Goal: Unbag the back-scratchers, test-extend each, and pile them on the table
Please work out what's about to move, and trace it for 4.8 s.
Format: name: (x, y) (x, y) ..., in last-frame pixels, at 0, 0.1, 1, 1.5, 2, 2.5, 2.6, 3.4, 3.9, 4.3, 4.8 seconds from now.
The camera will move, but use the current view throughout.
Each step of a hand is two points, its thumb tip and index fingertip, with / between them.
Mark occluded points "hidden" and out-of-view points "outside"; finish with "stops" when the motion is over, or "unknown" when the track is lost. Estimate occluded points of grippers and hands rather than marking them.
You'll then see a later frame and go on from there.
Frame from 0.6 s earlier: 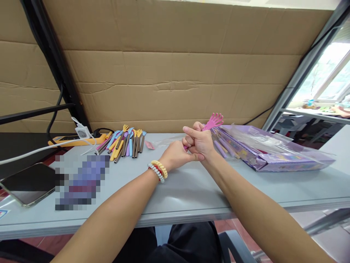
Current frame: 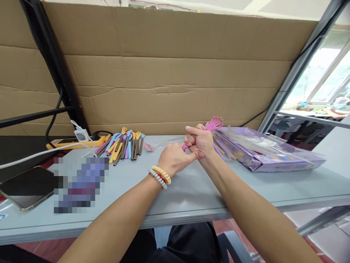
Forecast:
pink handle grip: (185, 148) (186, 147) (185, 148) (183, 148) (183, 146) (189, 146) (190, 146) (180, 146) (175, 150) (176, 145) (177, 152)
left hand: (201, 154)/(185, 159) (201, 155)/(184, 160) (201, 158)/(185, 158) (200, 159)/(183, 156) (201, 161)/(190, 145) (203, 155)/(183, 157) (204, 154)/(183, 157) (198, 161)/(185, 151) (188, 158)/(175, 159) (178, 145)/(173, 153) (189, 156)/(172, 160)
right hand: (186, 127)/(203, 134) (186, 128)/(203, 134) (181, 133)/(198, 142) (183, 132)/(198, 141) (176, 137)/(185, 142) (186, 133)/(192, 135) (188, 132)/(195, 134) (181, 129)/(179, 140) (184, 125)/(188, 146) (191, 121)/(193, 141) (194, 121)/(197, 141)

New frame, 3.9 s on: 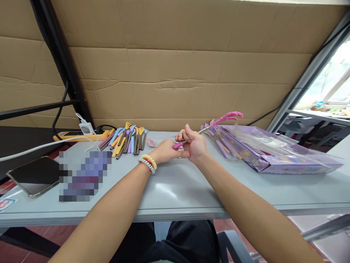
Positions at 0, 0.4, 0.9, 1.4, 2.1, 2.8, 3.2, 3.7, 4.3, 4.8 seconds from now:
pink telescopic back-scratcher: (208, 128) (210, 129) (206, 128) (205, 133) (202, 135) (199, 135) (199, 135) (202, 132) (194, 131) (183, 135)
pink handle grip: (178, 146) (179, 141) (178, 147) (176, 147) (153, 125) (120, 126) (113, 136) (116, 137) stops
left hand: (190, 155)/(178, 155) (180, 142)/(175, 149) (192, 153)/(174, 156) (186, 146)/(174, 158) (154, 133)/(157, 131) (125, 129)/(122, 130) (125, 136)/(119, 134) (169, 136)/(166, 134) (177, 143)/(180, 142) (176, 140)/(175, 139)
right hand: (188, 121)/(191, 142) (196, 117)/(196, 138) (198, 117)/(201, 138) (204, 120)/(204, 134) (196, 126)/(199, 136) (197, 125)/(197, 137) (195, 126)/(197, 138) (200, 122)/(199, 135) (187, 129)/(184, 135) (187, 127)/(185, 131)

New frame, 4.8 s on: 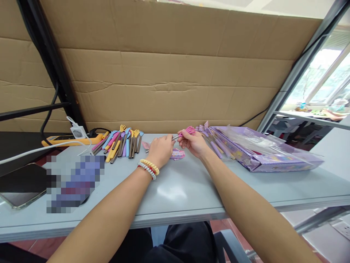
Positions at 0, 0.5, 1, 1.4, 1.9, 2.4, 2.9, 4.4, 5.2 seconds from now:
pink telescopic back-scratcher: (178, 137) (182, 130) (195, 133) (195, 131) (170, 134) (187, 125) (187, 127) (119, 135) (121, 142)
left hand: (172, 142)/(170, 141) (153, 136)/(150, 139) (134, 133)/(136, 133) (133, 127)/(130, 132) (160, 135)/(158, 137) (128, 129)/(128, 129) (126, 132)/(125, 132) (122, 137)/(117, 138) (134, 133)/(133, 134)
right hand: (182, 129)/(180, 133) (231, 112)/(225, 122) (289, 131)/(275, 136) (286, 129)/(270, 131) (178, 128)/(178, 138) (271, 115)/(259, 126) (277, 115)/(263, 128) (184, 128)/(182, 141) (178, 135)/(182, 145)

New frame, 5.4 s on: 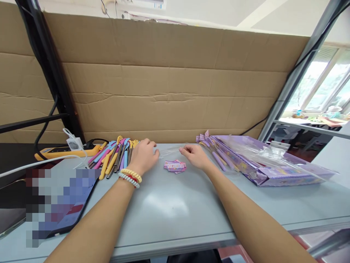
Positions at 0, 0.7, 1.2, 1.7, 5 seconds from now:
left hand: (155, 149)/(155, 147) (157, 159)/(158, 157) (157, 155)/(157, 156) (159, 160)/(158, 160) (180, 174)/(178, 173)
right hand: (179, 149)/(186, 157) (180, 157)/(186, 161) (180, 157)/(186, 160) (179, 160)/(185, 163) (191, 122)/(186, 130)

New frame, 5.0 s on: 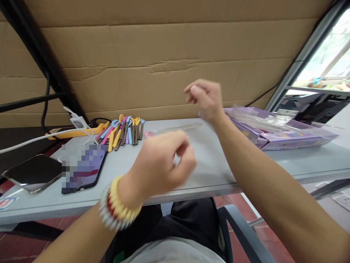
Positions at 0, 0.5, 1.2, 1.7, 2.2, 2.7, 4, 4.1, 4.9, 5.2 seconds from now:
clear plastic sleeve bag: (174, 129) (174, 129) (174, 129) (174, 127) (173, 127) (172, 126) (185, 167) (186, 171) (156, 184) (151, 185)
pink paper label: (149, 134) (149, 134) (149, 134) hidden hidden hidden (166, 117) (162, 120) (168, 132) (168, 132)
left hand: (181, 141)/(180, 141) (173, 136)/(169, 135) (174, 138)/(169, 139) (168, 135)/(168, 138) (163, 136)/(163, 134) (163, 136)/(158, 132) (161, 119)/(152, 114) (164, 124)/(154, 116) (168, 135)/(172, 124) (169, 136)/(175, 126)
right hand: (192, 86)/(186, 97) (177, 130)/(180, 134) (174, 138)/(177, 138) (192, 123)/(191, 124) (202, 124)/(202, 125) (188, 132)/(189, 132) (172, 131)/(170, 123) (170, 135)/(166, 128) (173, 135)/(167, 131) (171, 138)/(166, 131)

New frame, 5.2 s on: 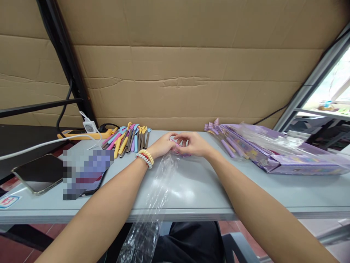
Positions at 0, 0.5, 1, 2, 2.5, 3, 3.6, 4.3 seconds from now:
clear plastic sleeve bag: (154, 197) (153, 198) (155, 200) (154, 199) (159, 199) (170, 202) (179, 200) (169, 202)
pink paper label: (174, 143) (176, 142) (179, 145) (180, 144) (190, 135) (184, 143) (185, 150) (185, 150)
left hand: (175, 147)/(182, 137) (177, 149)/(181, 137) (176, 146)/(181, 142) (178, 148)/(180, 134) (178, 148)/(179, 133) (173, 143)/(174, 133) (172, 141)/(173, 130) (180, 145)/(181, 134)
right hand: (177, 149)/(172, 142) (183, 145)/(176, 138) (181, 138)/(182, 137) (180, 138)/(183, 142) (189, 129)/(193, 134) (181, 138)/(188, 142) (184, 147)/(188, 148) (179, 142)/(189, 146)

